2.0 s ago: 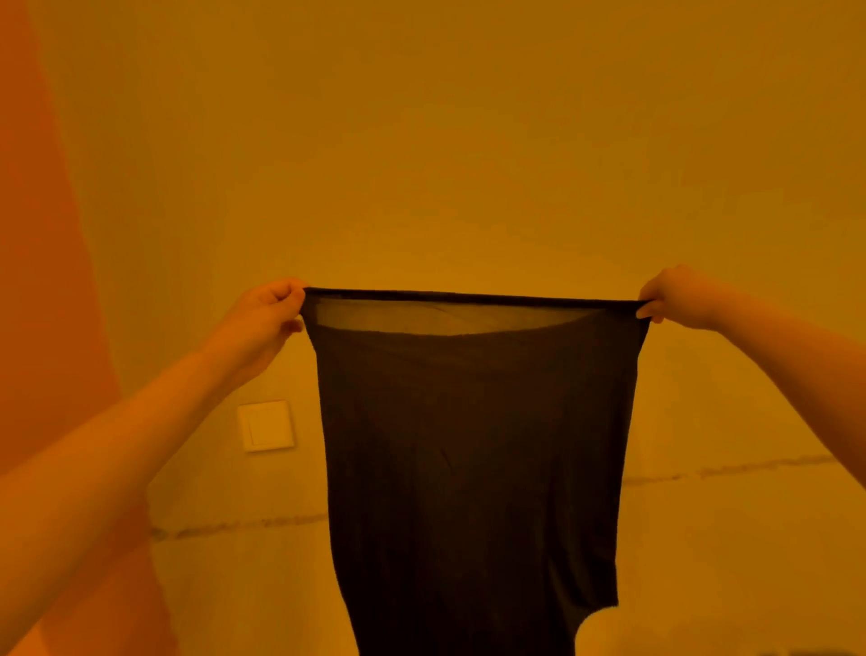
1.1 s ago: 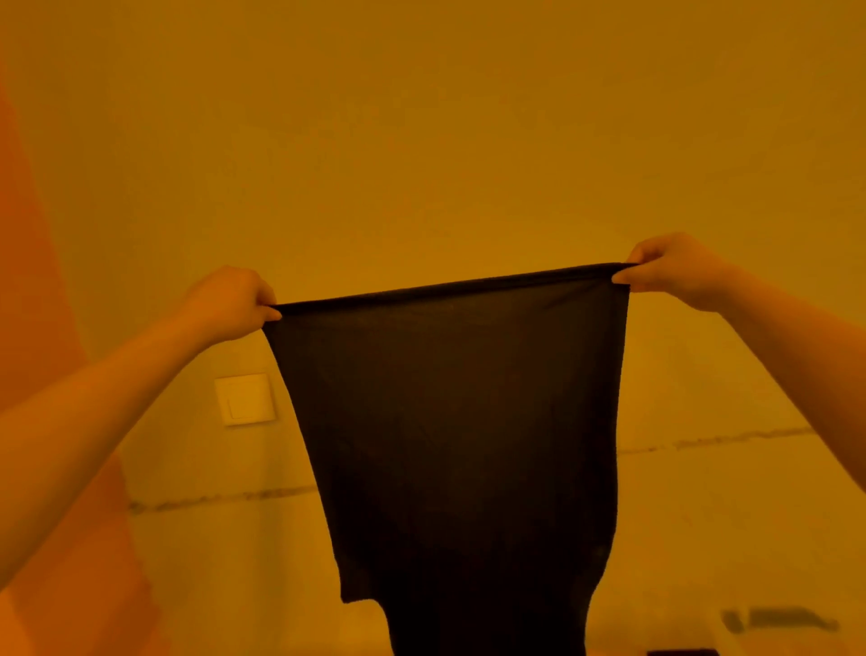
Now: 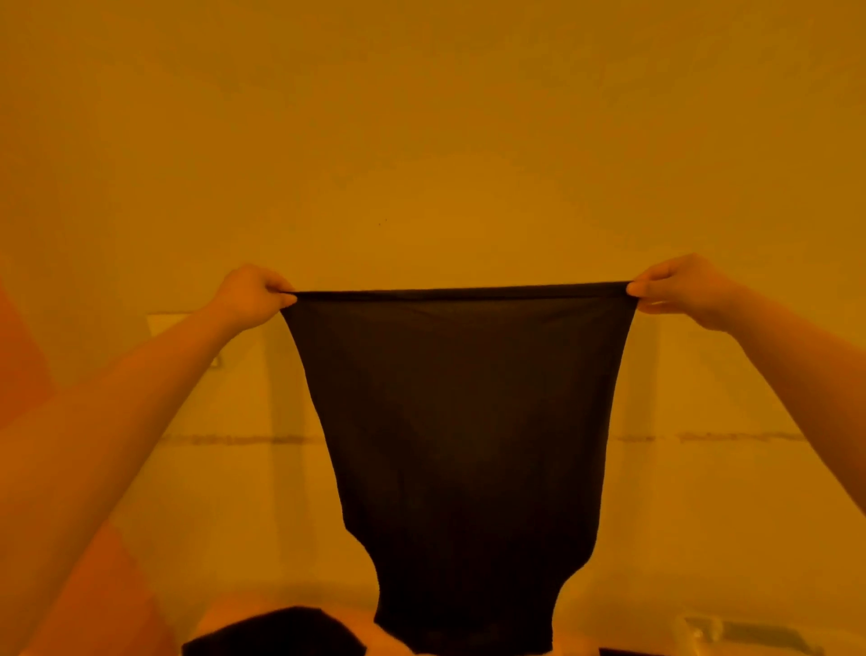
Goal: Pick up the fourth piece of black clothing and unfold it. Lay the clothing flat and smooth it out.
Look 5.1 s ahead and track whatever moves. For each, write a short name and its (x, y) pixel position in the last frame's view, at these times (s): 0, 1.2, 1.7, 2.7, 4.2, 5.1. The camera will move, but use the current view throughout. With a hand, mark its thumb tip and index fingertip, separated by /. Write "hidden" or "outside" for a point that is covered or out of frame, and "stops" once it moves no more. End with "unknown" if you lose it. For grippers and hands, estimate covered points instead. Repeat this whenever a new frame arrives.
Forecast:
black sleeveless shirt: (463, 467) outside outside outside outside outside
left hand: (290, 295)/(291, 292) outside outside outside outside outside
right hand: (630, 291)/(632, 289) outside unknown

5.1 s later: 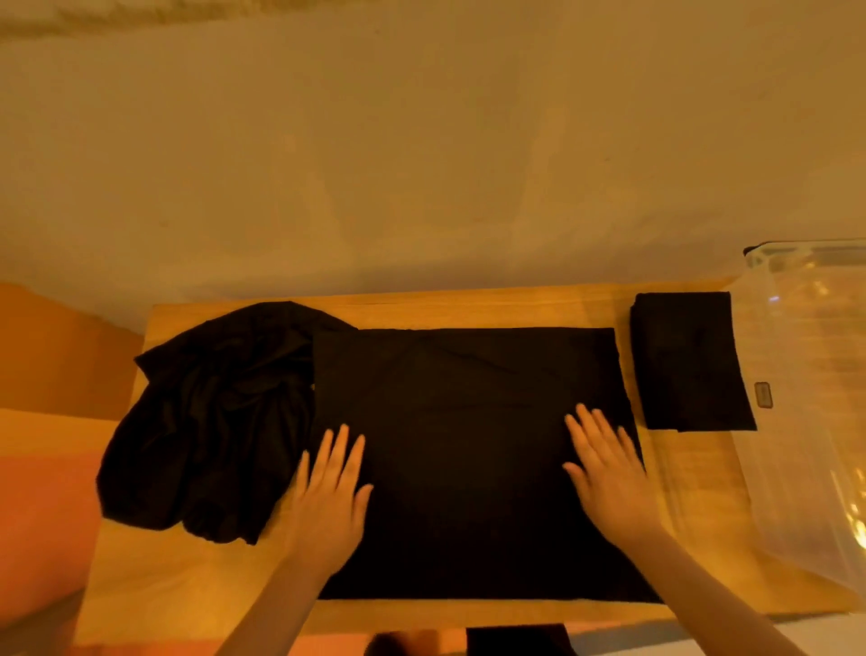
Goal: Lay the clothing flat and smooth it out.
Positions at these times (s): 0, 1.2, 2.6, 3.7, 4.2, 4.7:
black sleeveless shirt: (474, 460) (482, 544) outside (474, 402) (477, 476) (477, 502)
left hand: (364, 473)/(354, 442) outside/(9, 342) outside (402, 518)/(395, 464) (397, 649)/(387, 570) outside/(377, 645)
right hand: (565, 452)/(572, 417) outside unknown

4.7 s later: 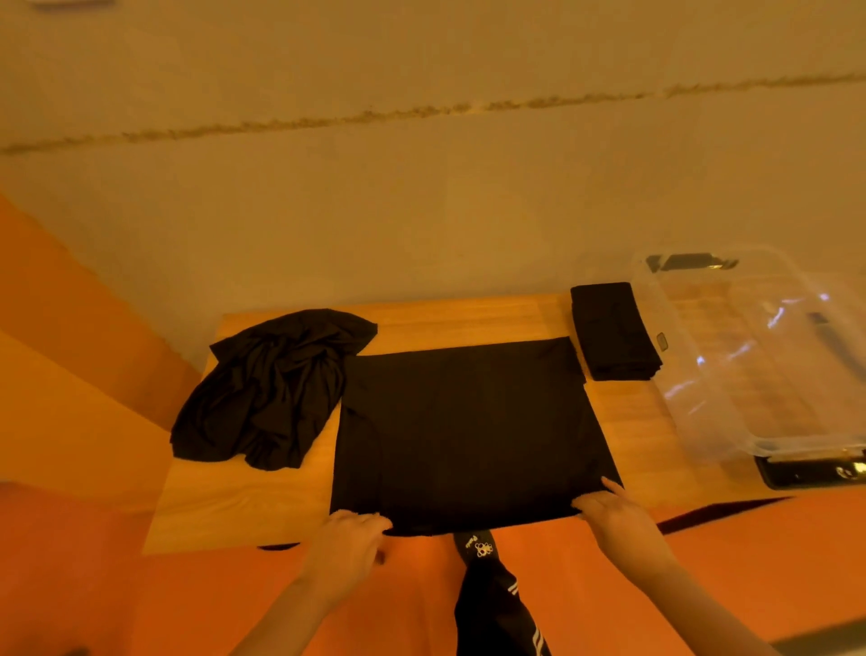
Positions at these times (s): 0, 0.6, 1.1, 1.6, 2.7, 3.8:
black sleeveless shirt: (471, 436) (469, 406) (466, 411) (468, 409) (473, 418) (465, 370)
left hand: (388, 554)/(396, 538) (382, 371)/(386, 371) (370, 354)/(369, 357) (414, 361)/(412, 360) (399, 448)/(380, 429) (378, 314)/(375, 311)
right hand: (602, 551)/(575, 526) (540, 354)/(537, 364) (540, 347)/(539, 356) (509, 353)/(510, 353) (555, 427)/(563, 409) (556, 336)/(553, 323)

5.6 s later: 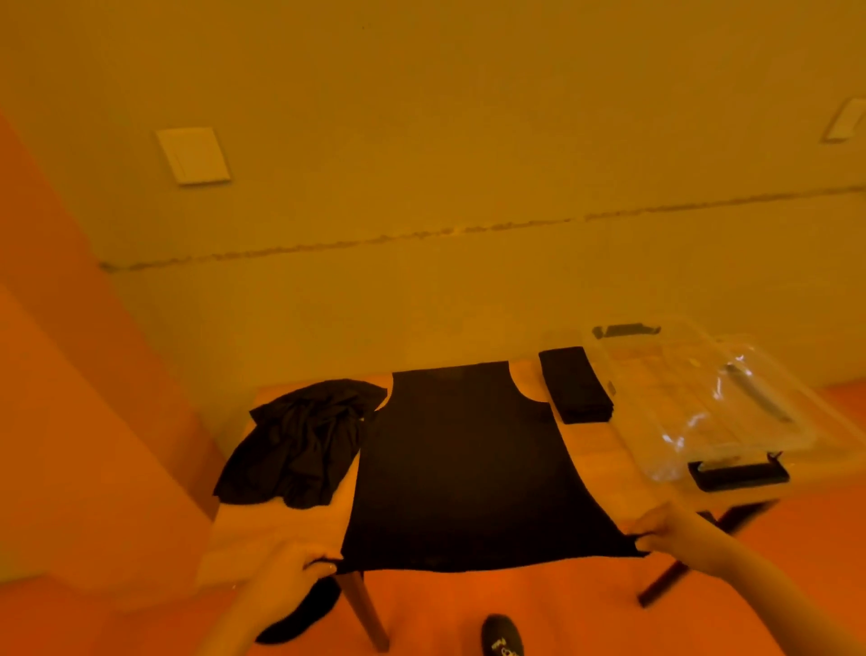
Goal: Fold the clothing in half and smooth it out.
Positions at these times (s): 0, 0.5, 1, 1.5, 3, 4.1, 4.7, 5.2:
black sleeveless shirt: (467, 473) (468, 511) (460, 484) (464, 515) (454, 458) (457, 463) (458, 449) (453, 340)
left hand: (333, 564)/(353, 582) (327, 616)/(323, 629) (320, 532)/(333, 537) (304, 587)/(319, 585) (371, 500)/(346, 502) (396, 560)/(388, 523) (351, 542)/(365, 526) (312, 297)/(317, 302)
right hand: (640, 545)/(633, 551) (651, 553)/(668, 574) (643, 508)/(634, 512) (692, 574)/(674, 564) (547, 493)/(563, 471) (560, 520)/(561, 492) (576, 483)/(561, 479) (584, 290)/(579, 290)

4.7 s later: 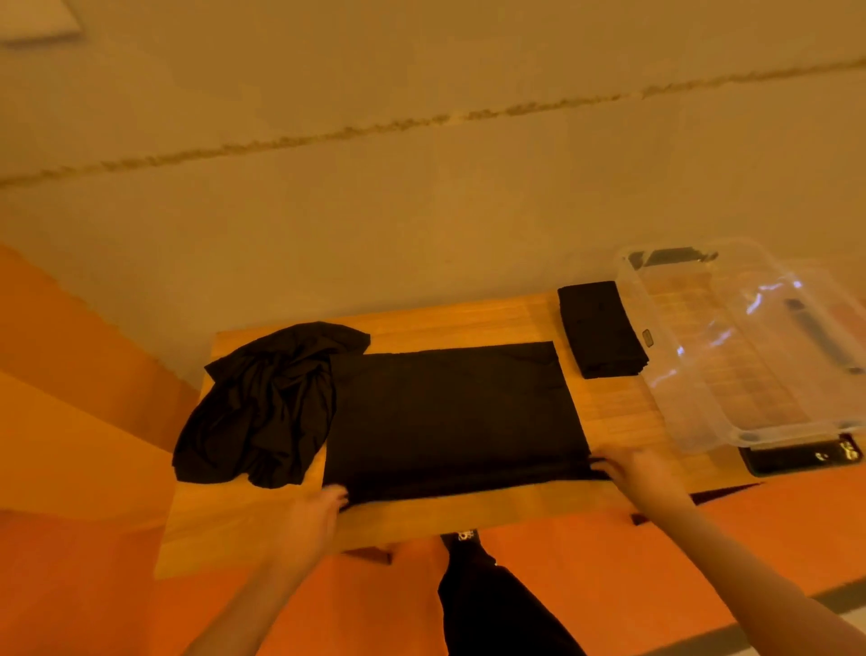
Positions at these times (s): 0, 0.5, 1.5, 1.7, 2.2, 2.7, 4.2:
black sleeveless shirt: (455, 422) (446, 315) (443, 428) (438, 399) (434, 387) (444, 430) (457, 417)
left hand: (328, 535)/(343, 517) (222, 247)/(235, 252) (318, 345)/(322, 352) (328, 317)/(327, 325) (405, 475)/(408, 444) (365, 569)/(396, 525) (425, 426)/(400, 406)
right hand: (597, 466)/(580, 459) (655, 230)/(649, 232) (543, 320)/(538, 322) (527, 299)/(526, 304) (498, 430)/(485, 408) (532, 511)/(517, 488) (492, 399)/(496, 385)

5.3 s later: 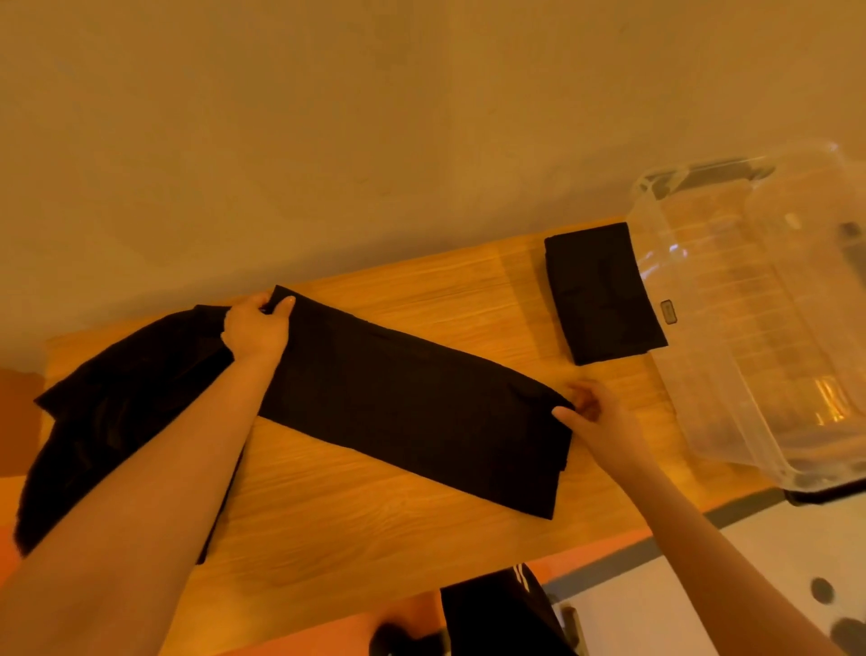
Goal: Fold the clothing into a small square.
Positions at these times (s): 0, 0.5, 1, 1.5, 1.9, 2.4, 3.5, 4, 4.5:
black sleeveless shirt: (413, 403) (414, 400) (419, 407) (420, 409) (421, 410) (428, 406) (425, 445) (420, 453) (418, 477)
left hand: (287, 294)/(274, 300) (280, 282)/(284, 298) (292, 288)/(283, 306) (297, 310)/(288, 308) (277, 307)/(261, 308) (446, 409)/(420, 351) (422, 625)/(449, 579) (376, 602)/(436, 579) (410, 619)/(428, 573)
right hand: (556, 406)/(564, 387) (558, 410)/(558, 397) (571, 408)/(573, 407) (576, 406)/(567, 411) (572, 413)/(584, 406) (519, 473)/(540, 421) (530, 580)/(499, 551) (536, 594)/(474, 542) (514, 584)/(457, 557)

